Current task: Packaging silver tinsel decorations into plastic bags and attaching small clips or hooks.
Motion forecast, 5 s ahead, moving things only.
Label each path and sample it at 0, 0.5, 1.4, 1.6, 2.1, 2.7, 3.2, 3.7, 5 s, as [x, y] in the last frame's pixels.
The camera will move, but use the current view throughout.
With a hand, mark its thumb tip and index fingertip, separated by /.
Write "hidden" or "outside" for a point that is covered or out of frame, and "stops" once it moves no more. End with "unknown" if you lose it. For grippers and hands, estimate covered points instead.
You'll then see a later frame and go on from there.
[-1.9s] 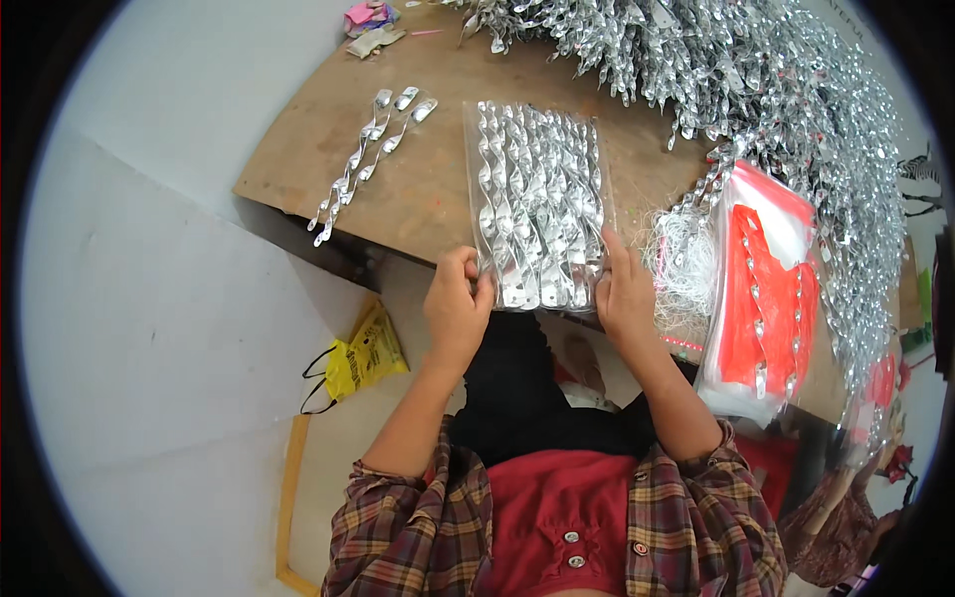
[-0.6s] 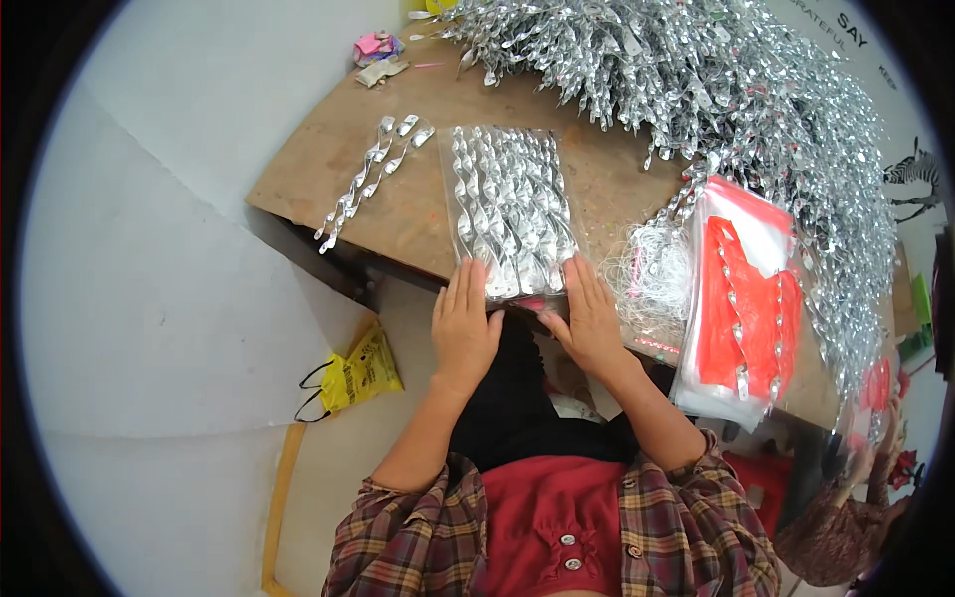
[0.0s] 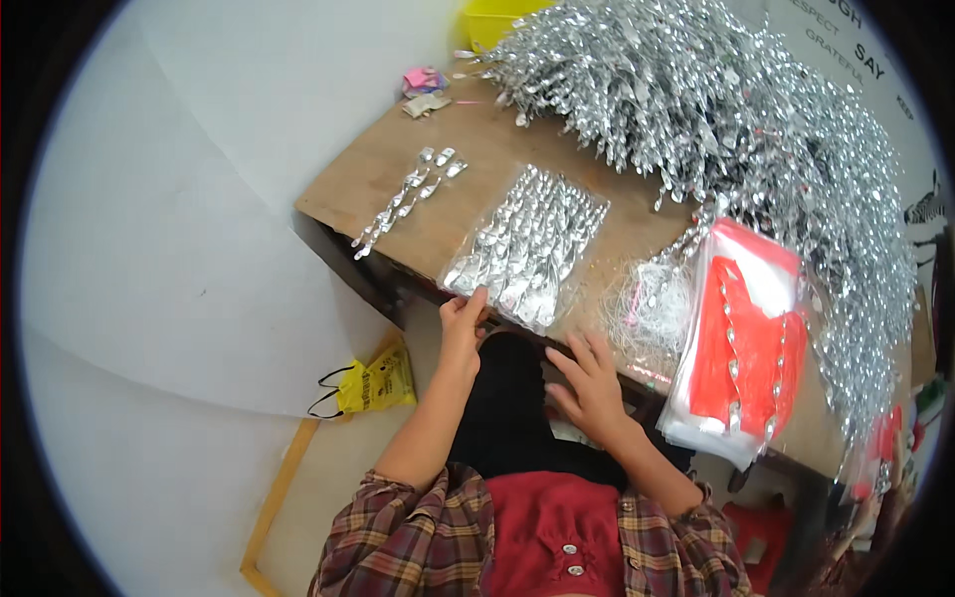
clear bag of silver spirals: [528, 246] [526, 245] [356, 165] [347, 171] stops
small bunch of silver spirals: [406, 199] [406, 199] [406, 199] [406, 199] [417, 198] [578, 274] [588, 264] [499, 207] [486, 222]
silver spiral strip: hidden hidden hidden hidden hidden [691, 243] [678, 247] [722, 292] [529, 303]
left hand: [481, 293]/[474, 294] [463, 282]/[458, 282] [354, 191]/[335, 181] [361, 197]/[362, 190] [432, 208]/[435, 196] [562, 283]/[576, 270] [578, 295]/[594, 276] [495, 232]/[504, 218] [504, 232]/[518, 215]
right hand: [557, 386]/[557, 350] [625, 398]/[620, 385] [591, 399]/[584, 390] [585, 407]/[579, 398] [583, 410]/[578, 401] [684, 323]/[680, 308] [690, 267]/[684, 258] [714, 289]/[714, 277] [616, 321]/[617, 318]

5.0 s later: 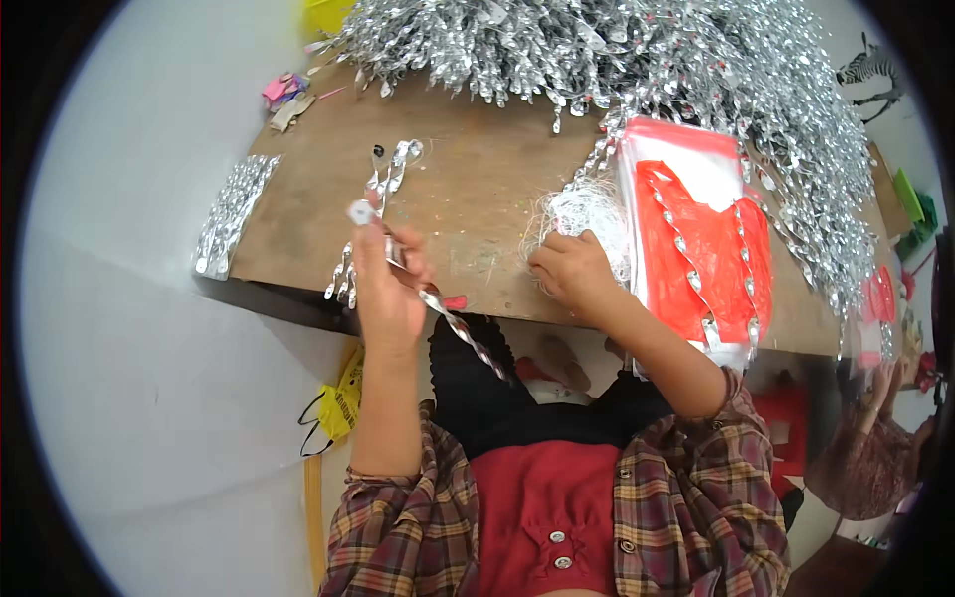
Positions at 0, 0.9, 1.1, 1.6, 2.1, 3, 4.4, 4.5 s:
silver spiral strip: [427, 296] [471, 313] [481, 305] [481, 309] [491, 311] [495, 319] [445, 334] [445, 334]
thin white string: [534, 269] [554, 248] [534, 266] [527, 275] [528, 281] [536, 271] [553, 258] [552, 258]
left hand: [370, 230]/[385, 202] [497, 287]/[514, 280] [501, 282]/[518, 262] [502, 288]/[515, 267] [516, 298]/[524, 277] [519, 279]/[517, 276] [497, 318]/[503, 281] [498, 320]/[504, 283]
right hand: [542, 269]/[541, 266] [563, 245]/[561, 245] [544, 270]/[544, 269] [537, 277]/[536, 278] [539, 277]/[539, 278] [557, 283]/[550, 276] [605, 231]/[595, 234] [605, 231]/[595, 234]

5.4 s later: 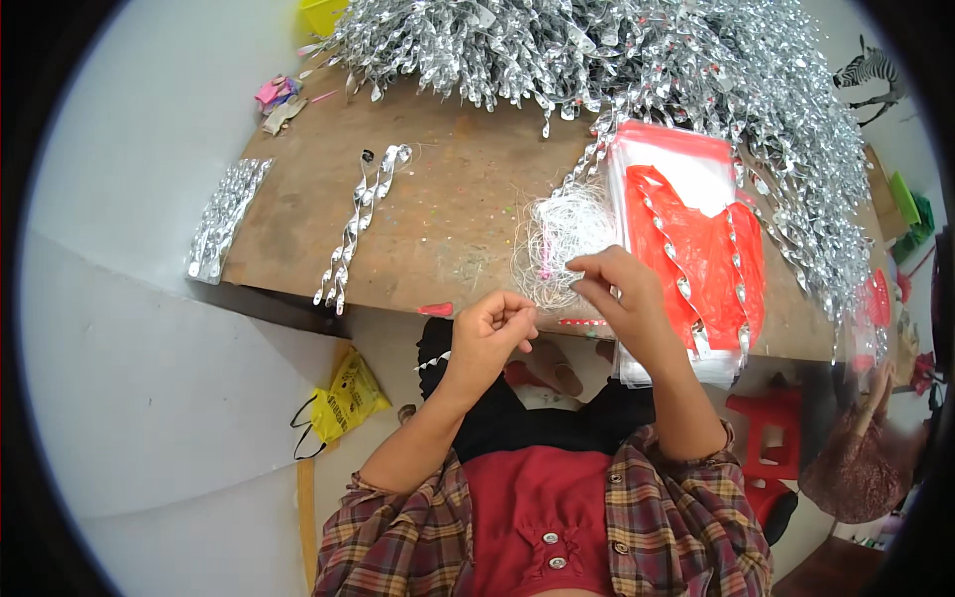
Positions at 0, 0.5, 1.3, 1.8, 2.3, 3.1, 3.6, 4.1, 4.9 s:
small bunch of silver spirals: [355, 224] [355, 224] [355, 224] [355, 224] [355, 224] [355, 224] [355, 224] [346, 236] [332, 261]
silver spiral strip: [466, 348] [450, 347] [447, 348] [445, 356] [453, 356] [461, 348] [373, 221] [357, 237] [342, 265]
thin white string: [552, 294] [536, 299] [523, 301] [534, 301] [541, 302] [557, 302] [422, 188] hidden hidden
left hand: [530, 314]/[535, 312] [525, 306]/[531, 298] [517, 307]/[518, 304] [518, 309]/[524, 304] [527, 310]/[531, 303] [523, 327]/[534, 316] [405, 181]/[400, 181] [376, 222]/[371, 202] [429, 261]/[428, 228]
right hand: [577, 289]/[574, 272] [545, 296]/[543, 288] [535, 304]/[535, 294] [546, 308]/[543, 296] [553, 300]/[554, 294] [598, 244]/[597, 244] [610, 246]/[604, 239] [616, 242]/[610, 235] [594, 162]/[584, 156]

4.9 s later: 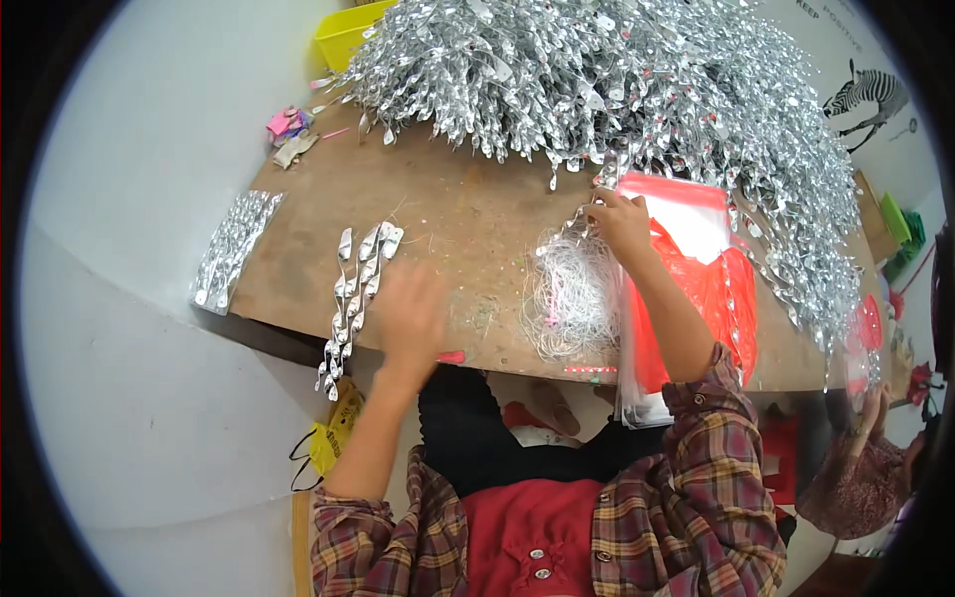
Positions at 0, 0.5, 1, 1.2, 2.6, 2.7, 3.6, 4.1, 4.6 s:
silver spiral strip: [583, 213] [561, 236] [423, 344] [436, 366] [493, 380] [494, 381] [497, 388] [509, 377] [454, 379]
thin white string: hidden hidden [520, 263] [499, 249] [557, 327] [556, 327] [538, 350] [545, 337] [560, 315]
left hand: [442, 309]/[443, 278] [510, 295]/[525, 285] [424, 294]/[436, 285] [444, 323]/[460, 333] [528, 363]/[533, 335] unknown
right hand: [599, 214]/[589, 209] [560, 286]/[548, 275] [533, 278]/[528, 271] [515, 256]/[512, 255] [573, 331]/[578, 320] [572, 331]/[577, 320] [553, 350]/[545, 342] [558, 327]/[549, 328] [600, 299]/[591, 302]

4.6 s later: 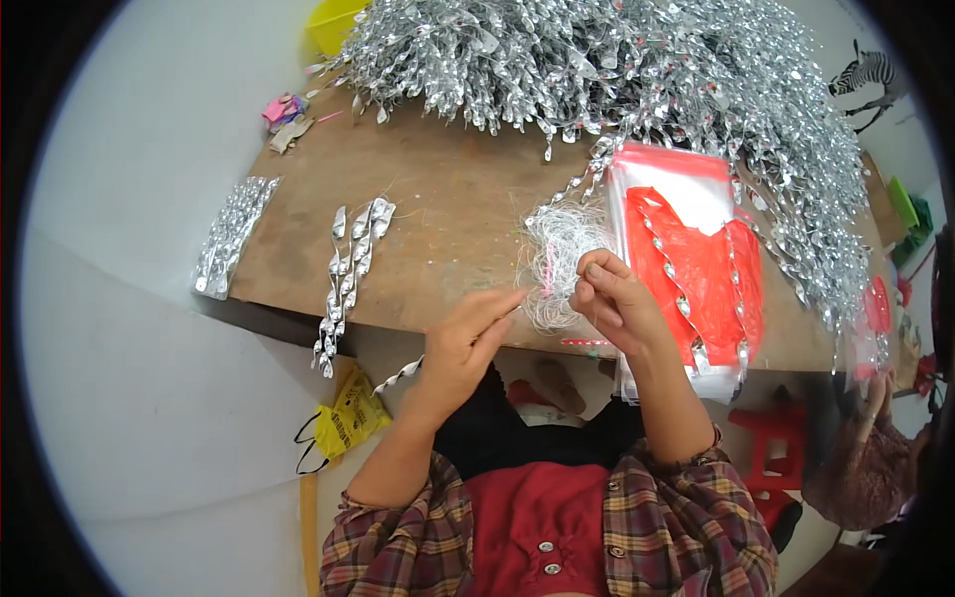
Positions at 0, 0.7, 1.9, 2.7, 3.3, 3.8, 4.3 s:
silver spiral strip: [443, 351] [437, 363] [461, 379] [451, 376] stops
thin white string: [551, 284] [541, 292] [542, 330] [524, 320] [521, 326] stops
left hand: [506, 325]/[521, 295] [486, 339]/[496, 310] [527, 344]/[528, 342] [515, 327]/[522, 318] [520, 335]/[520, 331] stops
right hand: [594, 267]/[584, 271] [592, 270]/[583, 272] [562, 315]/[556, 301] [536, 324]/[536, 322] [533, 329]/[535, 319] [543, 334]/[540, 323] [539, 333]/[539, 327]

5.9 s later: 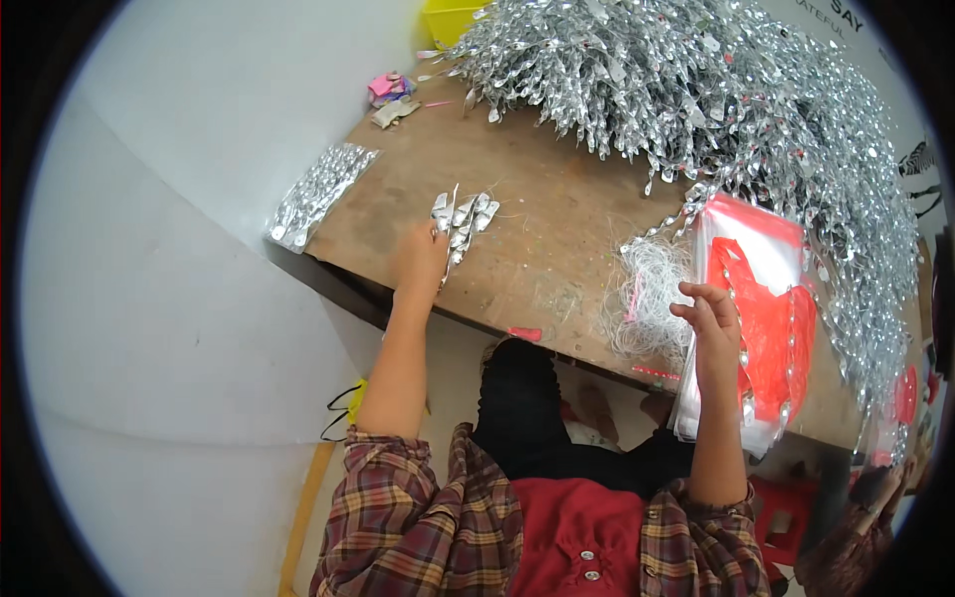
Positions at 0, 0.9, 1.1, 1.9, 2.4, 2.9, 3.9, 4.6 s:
silver spiral strip: [667, 222] [662, 219] [595, 326] [534, 173] [533, 191] [462, 215] [467, 310] [523, 344]
thin white string: hidden hidden hidden hidden [633, 280] [570, 284] [528, 323] [590, 317]
left hand: [447, 233]/[439, 234] [568, 355]/[572, 343] [576, 290]/[591, 296] [507, 131]/[516, 113] [495, 150]/[506, 132] [436, 189]/[444, 165] [478, 287]/[475, 274] [552, 333]/[554, 333]
right hand: [703, 299]/[695, 288] [668, 231]/[662, 223] [608, 319]/[601, 313] [633, 304]/[630, 275] [646, 296]/[642, 282] [581, 302]/[581, 300] [554, 340]/[542, 322] [600, 323]/[602, 316]

